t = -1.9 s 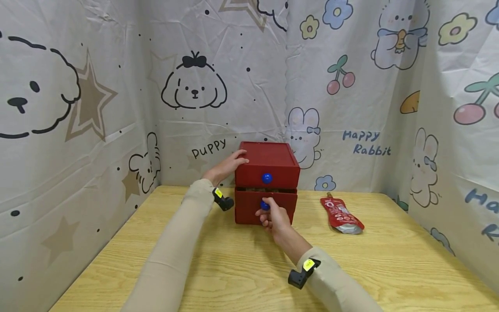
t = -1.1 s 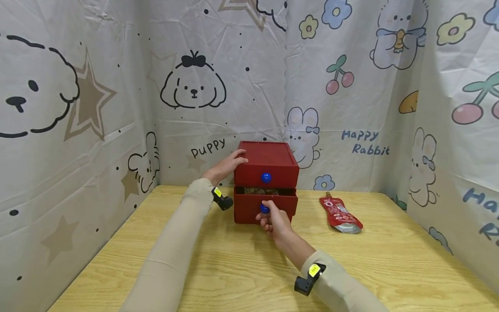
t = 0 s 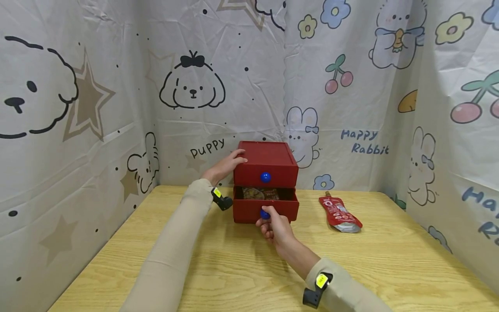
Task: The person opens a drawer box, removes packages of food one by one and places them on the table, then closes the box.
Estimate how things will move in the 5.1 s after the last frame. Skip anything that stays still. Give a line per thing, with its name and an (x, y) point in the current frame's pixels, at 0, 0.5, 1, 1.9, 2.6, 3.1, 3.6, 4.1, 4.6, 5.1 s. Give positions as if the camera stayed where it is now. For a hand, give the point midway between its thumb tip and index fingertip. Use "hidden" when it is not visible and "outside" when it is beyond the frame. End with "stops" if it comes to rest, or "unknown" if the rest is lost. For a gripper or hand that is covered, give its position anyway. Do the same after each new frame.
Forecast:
red drawer with blue knob: (266, 208) (266, 209) (266, 211) (267, 217) (269, 219) stops
right hand: (259, 213) (259, 216) (260, 219) (262, 228) (263, 233) (262, 234) (263, 238) (266, 256) (262, 237) (250, 205)

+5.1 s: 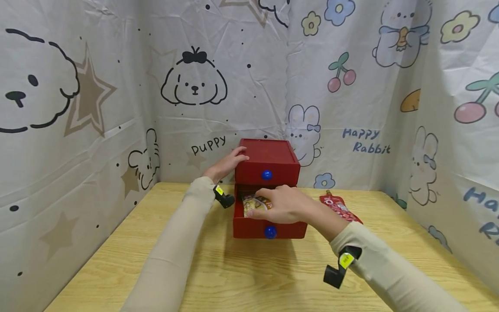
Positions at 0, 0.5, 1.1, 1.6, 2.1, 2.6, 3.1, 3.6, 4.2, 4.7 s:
green food packet: (256, 205) (256, 205) (249, 202) (250, 202) (263, 207) (269, 204) (276, 203) (284, 200) (314, 185) (339, 177)
right hand: (252, 203) (250, 201) (250, 205) (252, 204) (254, 207) (256, 202) (260, 200) (268, 199) (296, 184) (321, 171)

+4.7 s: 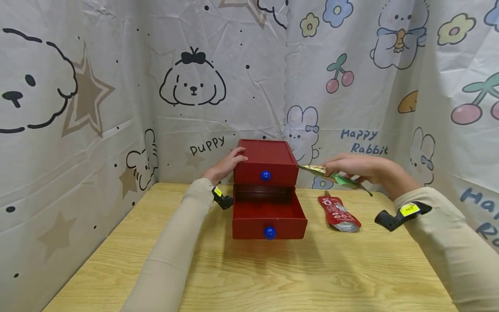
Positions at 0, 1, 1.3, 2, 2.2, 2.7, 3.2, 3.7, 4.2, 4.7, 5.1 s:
green food packet: (337, 178) (347, 179) (348, 192) (353, 204) (354, 201) (351, 201) (353, 209) stops
right hand: (319, 171) (354, 176) (364, 192) (364, 210) (362, 211) (361, 212) (361, 208) (349, 201) (332, 193) (319, 189) (313, 189)

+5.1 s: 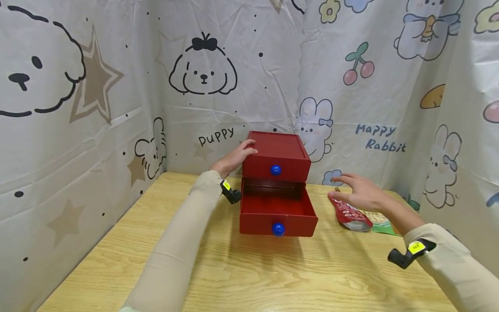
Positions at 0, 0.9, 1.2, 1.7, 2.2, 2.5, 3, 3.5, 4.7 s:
red drawer with blue knob: (278, 215) (278, 215) (278, 215) (278, 215) (278, 215) (278, 215) (278, 214) (275, 210) (274, 200)
right hand: (326, 186) (290, 195) (279, 202) (270, 217) (273, 230) (272, 237) (269, 231) (268, 226) (268, 213)

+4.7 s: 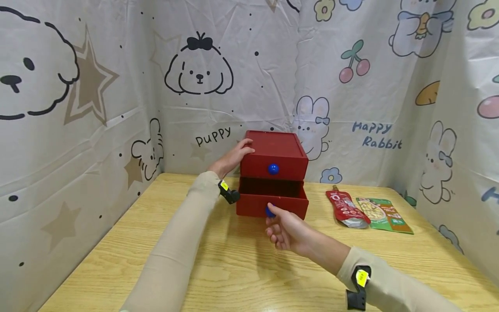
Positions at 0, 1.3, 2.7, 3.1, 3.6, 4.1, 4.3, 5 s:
red drawer with blue knob: (272, 199) (272, 195) (272, 189) stops
right hand: (266, 212) (267, 202) (265, 194) (266, 209) (265, 213) stops

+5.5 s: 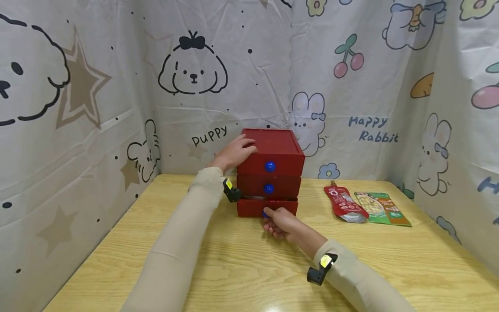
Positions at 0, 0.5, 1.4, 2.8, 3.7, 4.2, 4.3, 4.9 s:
red drawer with blue knob: (267, 207) (267, 208) (268, 214) (270, 229) (270, 232) stops
right hand: (262, 214) (262, 215) (262, 224) (264, 243) (269, 254) (271, 242) (269, 235) (260, 214)

